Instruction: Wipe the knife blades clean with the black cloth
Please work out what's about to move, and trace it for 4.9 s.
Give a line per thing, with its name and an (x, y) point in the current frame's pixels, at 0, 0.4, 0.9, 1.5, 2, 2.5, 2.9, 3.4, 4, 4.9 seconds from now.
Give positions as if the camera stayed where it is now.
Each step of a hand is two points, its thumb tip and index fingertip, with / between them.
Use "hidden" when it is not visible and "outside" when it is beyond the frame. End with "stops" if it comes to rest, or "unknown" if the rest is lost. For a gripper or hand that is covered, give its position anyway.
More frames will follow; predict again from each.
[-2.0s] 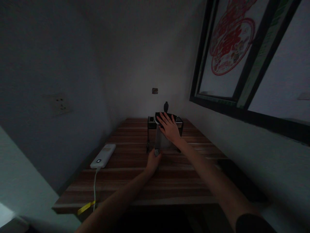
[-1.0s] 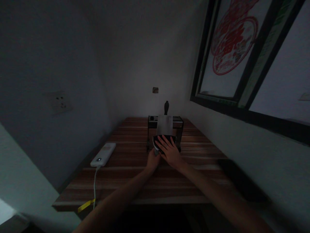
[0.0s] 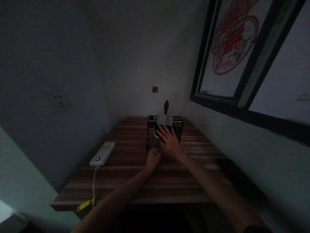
black cloth with white trim: (164, 132) (165, 120) (165, 121) (163, 141) (162, 147) (164, 130) (165, 119) (165, 124) (162, 147) (165, 126)
right hand: (160, 141)/(156, 131) (161, 128)/(158, 118) (161, 129)/(157, 119) (160, 152)/(155, 141) (160, 157)/(154, 147) (160, 138)/(156, 128) (160, 127)/(157, 117) (160, 133)/(156, 122) (160, 158)/(154, 147) (160, 134)/(157, 124)

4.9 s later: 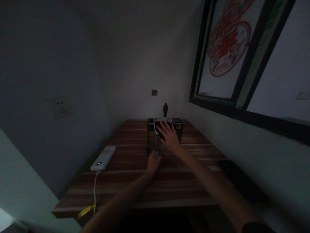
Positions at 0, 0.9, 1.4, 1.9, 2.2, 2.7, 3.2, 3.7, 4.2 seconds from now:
black cloth with white trim: (165, 128) (163, 133) (161, 149) (161, 144) (164, 133) (165, 121) (164, 133) (163, 148) (164, 142)
right hand: (160, 137)/(157, 126) (160, 142)/(155, 132) (157, 159)/(152, 148) (157, 154)/(153, 144) (158, 141)/(155, 131) (159, 128)/(156, 119) (160, 143)/(156, 132) (159, 160)/(154, 149) (160, 152)/(155, 142)

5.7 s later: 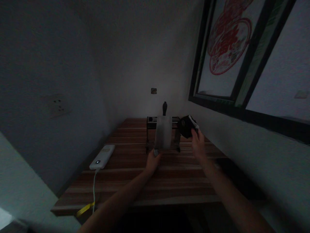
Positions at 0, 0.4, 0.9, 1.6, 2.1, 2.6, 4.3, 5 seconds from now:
steel cleaver: (163, 133) (164, 133) (162, 131) (154, 129) (158, 131) (158, 131) (158, 130) (157, 134)
black cloth with white trim: (187, 126) (183, 146) (183, 148) (182, 148) (183, 149) (183, 149) (156, 143) (162, 123)
left hand: (162, 153)/(160, 153) (162, 151)/(160, 154) (160, 153)/(159, 148) (158, 149)/(156, 148) (161, 152)/(159, 148) (162, 152)/(160, 149) (161, 153)/(162, 150) (163, 154)/(162, 151)
right hand: (192, 130)/(191, 125) (190, 141)/(187, 140) (189, 141)/(186, 141) (188, 142)/(185, 142) (185, 144)/(184, 143) (187, 143)/(186, 142) (155, 155)/(146, 146) (157, 132)/(151, 120)

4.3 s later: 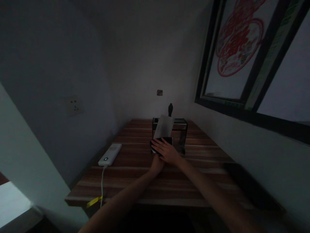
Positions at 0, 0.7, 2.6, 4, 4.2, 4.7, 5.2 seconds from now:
black cloth with white trim: (161, 144) (167, 124) (161, 144) (167, 129) (165, 134) (163, 148) (164, 141)
right hand: (159, 156)/(151, 146) (162, 133)/(157, 121) (159, 157)/(151, 149) (160, 136)/(156, 126) (160, 142)/(155, 132) (157, 160)/(152, 149) (158, 151)/(153, 141)

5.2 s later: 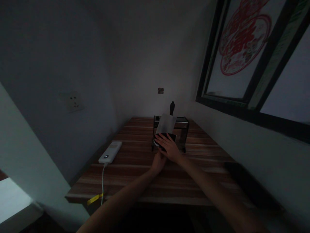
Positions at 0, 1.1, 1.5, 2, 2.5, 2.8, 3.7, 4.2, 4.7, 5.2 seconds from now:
black cloth with white trim: (165, 140) (171, 120) (168, 131) (164, 146) (164, 144) (166, 138) (170, 120) (167, 136) (165, 145) (166, 138)
right hand: (159, 149)/(154, 140) (163, 125)/(161, 115) (161, 138)/(157, 128) (158, 156)/(153, 145) (158, 153)/(153, 143) unknown

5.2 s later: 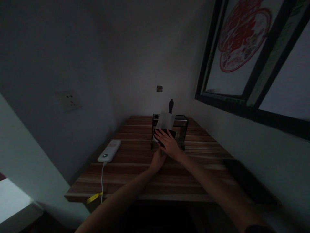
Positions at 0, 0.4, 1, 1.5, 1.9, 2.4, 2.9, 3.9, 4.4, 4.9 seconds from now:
black cloth with white trim: (165, 136) (168, 123) (170, 119) (167, 132) (165, 143) (165, 141) (169, 124) (168, 129) (164, 144) (164, 143)
right hand: (159, 144)/(154, 135) (162, 130)/(158, 121) (163, 124)/(160, 115) unknown

